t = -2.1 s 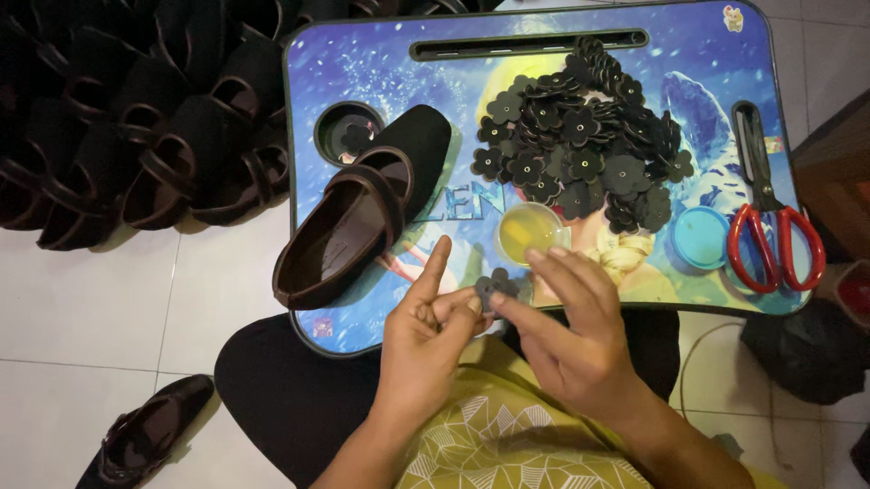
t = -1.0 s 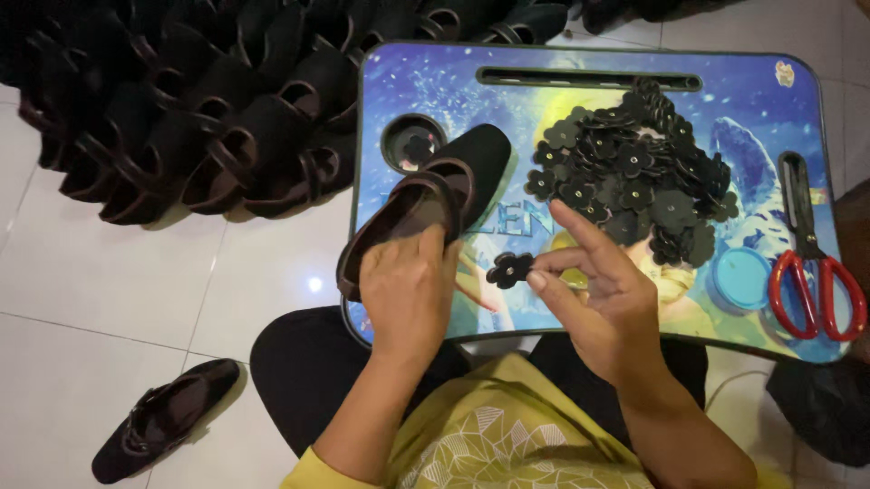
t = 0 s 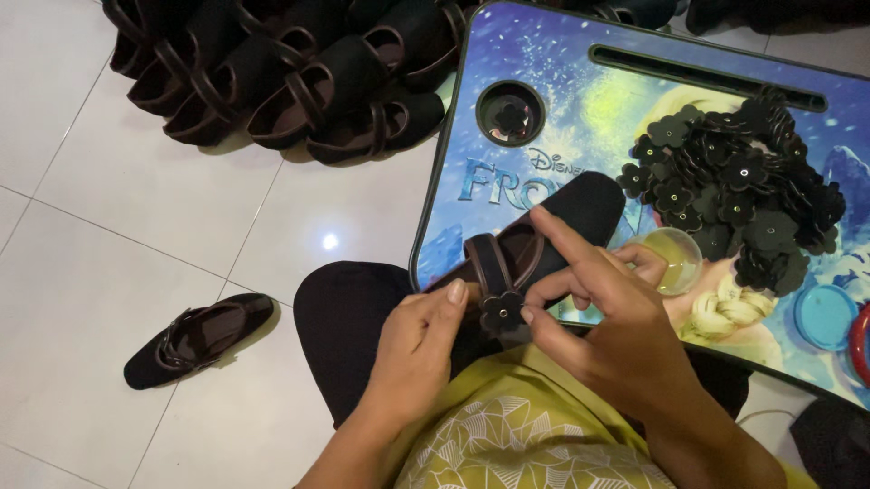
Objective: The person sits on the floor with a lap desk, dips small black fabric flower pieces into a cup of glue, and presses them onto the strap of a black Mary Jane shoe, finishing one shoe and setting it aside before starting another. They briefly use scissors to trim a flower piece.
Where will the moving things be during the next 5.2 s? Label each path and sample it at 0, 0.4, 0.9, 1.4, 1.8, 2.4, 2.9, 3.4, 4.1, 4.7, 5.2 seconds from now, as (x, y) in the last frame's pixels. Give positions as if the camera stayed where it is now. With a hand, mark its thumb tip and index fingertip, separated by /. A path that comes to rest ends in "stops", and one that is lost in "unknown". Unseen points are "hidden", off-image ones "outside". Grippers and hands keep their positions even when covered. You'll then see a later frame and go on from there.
black Mary Jane shoe: (514, 255) (516, 257) (517, 258) (513, 262) (511, 257) (513, 263) (496, 262) (480, 220) (495, 163) stops
black fabric flower: (503, 314) (509, 315) (509, 313) (505, 311) (492, 306) (498, 301) (493, 250) (486, 191) hidden hidden hidden
left hand: (457, 285)/(488, 303) (463, 290)/(485, 304) (505, 321)/(489, 319) (511, 317)/(496, 319) (495, 306)/(482, 310) (502, 293)/(483, 308) (465, 295)/(449, 306) (510, 231)/(504, 211) (681, 272)/(653, 197) (568, 294)/(567, 280) (560, 298)/(560, 276)
right hand: (531, 318)/(537, 221) (534, 319)/(537, 220) (532, 321)/(535, 223) (528, 322)/(532, 226) (539, 327)/(553, 233) (555, 317)/(565, 234) (606, 348)/(639, 282) (732, 250)/(856, 182) (823, 253)/outside (647, 312)/(681, 276) (660, 319)/(692, 292)

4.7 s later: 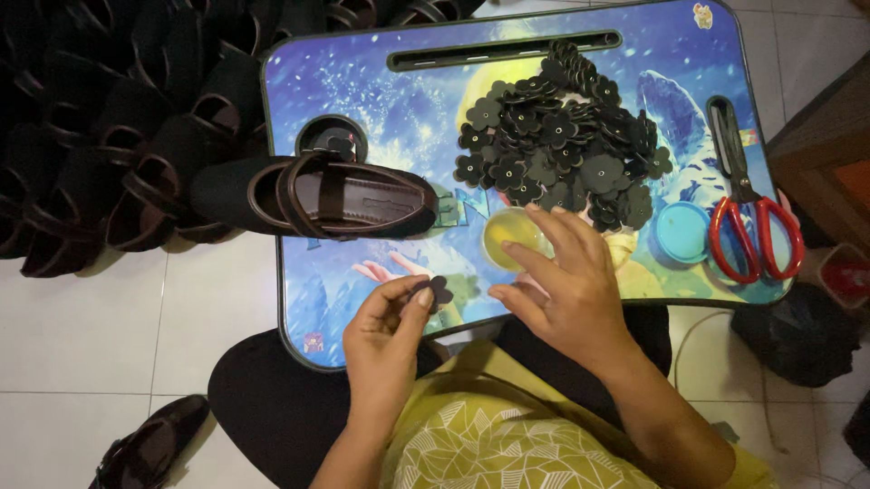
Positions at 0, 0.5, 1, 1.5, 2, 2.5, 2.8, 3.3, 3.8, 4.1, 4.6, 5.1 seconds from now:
black Mary Jane shoe: (315, 197) (315, 197) (315, 197) (315, 197) (315, 197) (315, 197) (315, 197) (315, 197) (315, 197) (315, 197) (315, 197) (321, 237)
black fabric flower: (432, 292) (428, 294) (445, 292) (476, 317) (474, 325) (469, 320) (470, 326) (465, 324) (459, 318) (458, 327) (437, 313) (393, 302)
left hand: (426, 298)/(425, 283) (421, 304)/(419, 282) (429, 306)/(414, 259) (454, 334)/(429, 269) (447, 338)/(417, 270) (440, 334)/(413, 270) (442, 339)/(413, 274) (438, 339)/(408, 271) (428, 333)/(405, 271) (426, 337)/(406, 277) (343, 285)/(318, 253) (332, 285)/(299, 263)
right hand: (497, 290)/(510, 246) (508, 293)/(524, 258) (518, 324)/(528, 302) (501, 331)/(475, 313) (507, 332)/(483, 323) (496, 356)/(468, 335) (500, 332)/(474, 315) (498, 339)/(471, 320) (487, 353)/(457, 330) (506, 322)/(492, 301) (466, 315)/(473, 264) (418, 304)/(416, 225)

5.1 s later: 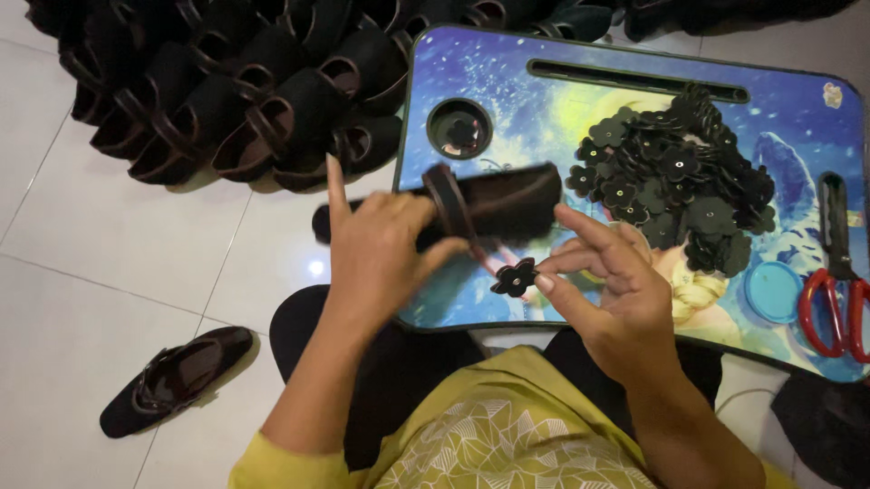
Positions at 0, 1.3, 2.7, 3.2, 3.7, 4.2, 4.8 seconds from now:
black Mary Jane shoe: (449, 206) (429, 267) (443, 301) (441, 300) (441, 304) (418, 273) (440, 248)
black fabric flower: (515, 278) (448, 297) (450, 341) (448, 340) hidden hidden hidden
left hand: (454, 251)/(432, 222) (449, 308)/(424, 305) (457, 351)/(425, 350) (454, 349)/(429, 345) (448, 356)/(420, 351) (432, 311)/(404, 309) (452, 288)/(430, 280)
right hand: (539, 286)/(559, 214) (471, 300)/(465, 230) (475, 350)/(466, 276) (472, 348)/(462, 277) (538, 361)/(569, 296) (717, 274)/(809, 232) (726, 260)/(811, 221)

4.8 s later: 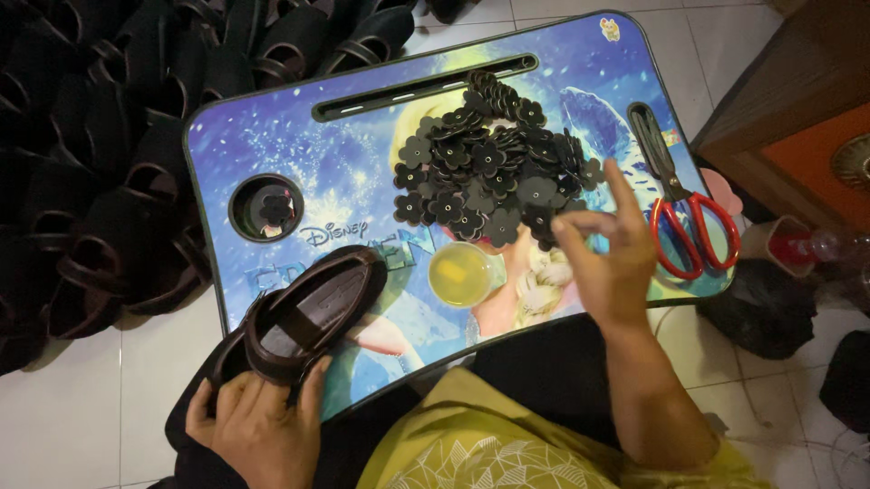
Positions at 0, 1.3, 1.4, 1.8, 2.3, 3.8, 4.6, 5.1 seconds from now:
black fabric flower: hidden (418, 367) (416, 365) (409, 361) (416, 362) (417, 369) (408, 383) (380, 427)
left hand: (321, 365)/(292, 369) (406, 373)/(410, 351) (405, 372)/(406, 349) (394, 371)/(390, 344) (400, 382)/(394, 342) (393, 381)/(374, 333) (383, 389)/(375, 344) (362, 426)/(363, 375)
right hand: (557, 230)/(609, 167) (443, 321)/(450, 278) (444, 320)/(451, 280) (455, 326)/(470, 307) (456, 387)/(434, 372) (446, 397)/(411, 387) (444, 388)/(412, 386) (395, 408)/(376, 382)

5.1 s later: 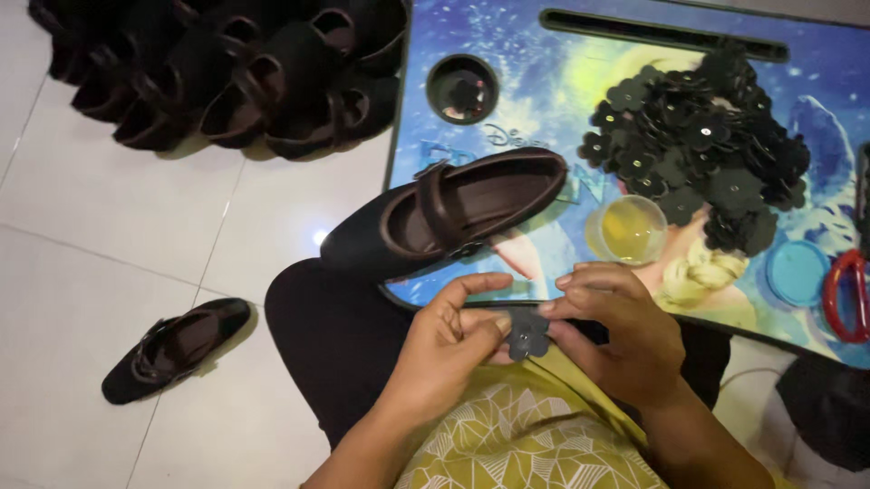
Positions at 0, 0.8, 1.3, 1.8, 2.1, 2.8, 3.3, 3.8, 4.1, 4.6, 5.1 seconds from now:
black Mary Jane shoe: (443, 213) (429, 210) (435, 244) (430, 241) (431, 243) (430, 245) (431, 246) (438, 246) (439, 251) (434, 256) (441, 212)
black fabric flower: (469, 249) (456, 264) (446, 275) (449, 270) (450, 268) (450, 271) hidden hidden hidden hidden hidden
black fabric flower: (525, 334) (450, 227) (459, 230) (456, 221) (457, 220) (456, 229) (455, 267) (441, 260) (432, 262) (415, 256) (416, 213)
left hand: (501, 327)/(508, 285) (408, 223)/(387, 177) (367, 175)/(404, 152) (406, 180)/(408, 146) (434, 211)/(409, 143) (443, 235)/(411, 146) (439, 269)/(408, 180) (443, 257)/(426, 205) (438, 269)/(417, 225) (431, 277)/(413, 219) (435, 231)/(403, 177)
right hand: (545, 324)/(568, 287) (474, 220)/(462, 143) (480, 219)/(457, 146) (475, 214)/(466, 144) (477, 213)/(471, 144) (471, 218)/(466, 148) (478, 273)/(483, 179) (529, 316)/(566, 232) (604, 313)/(654, 246) (746, 213)/(856, 154) (763, 205)/(852, 152)

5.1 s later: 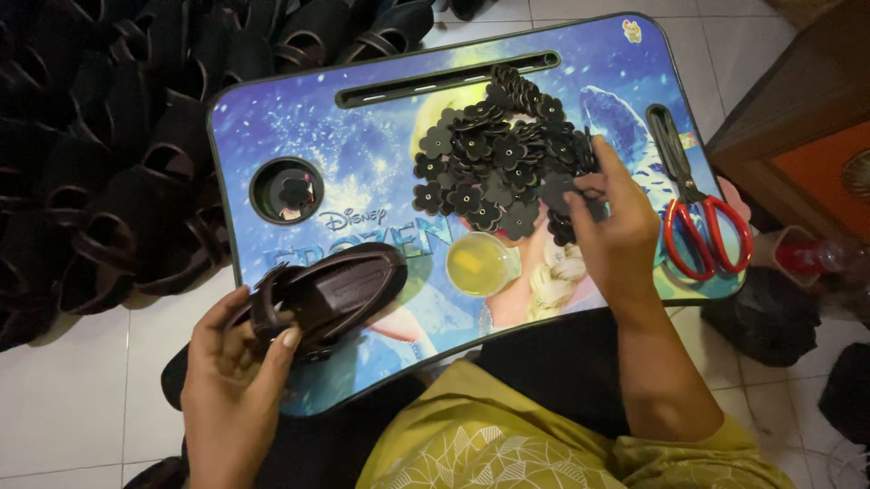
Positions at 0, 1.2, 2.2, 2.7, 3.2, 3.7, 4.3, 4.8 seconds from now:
black fabric flower: (270, 322) (271, 340) stops
left hand: (287, 337)/(240, 297) (446, 362)/(433, 331) (426, 337)/(421, 321) (420, 335)/(410, 297) (425, 337)/(414, 296) (419, 344)/(401, 298) stops
right hand: (570, 196)/(602, 138) (524, 234)/(554, 172) (463, 308)/(472, 267) (472, 314)/(490, 288) (478, 346)/(446, 328) (485, 335)/(456, 323) (471, 309)/(478, 272) (480, 326)/(494, 295)

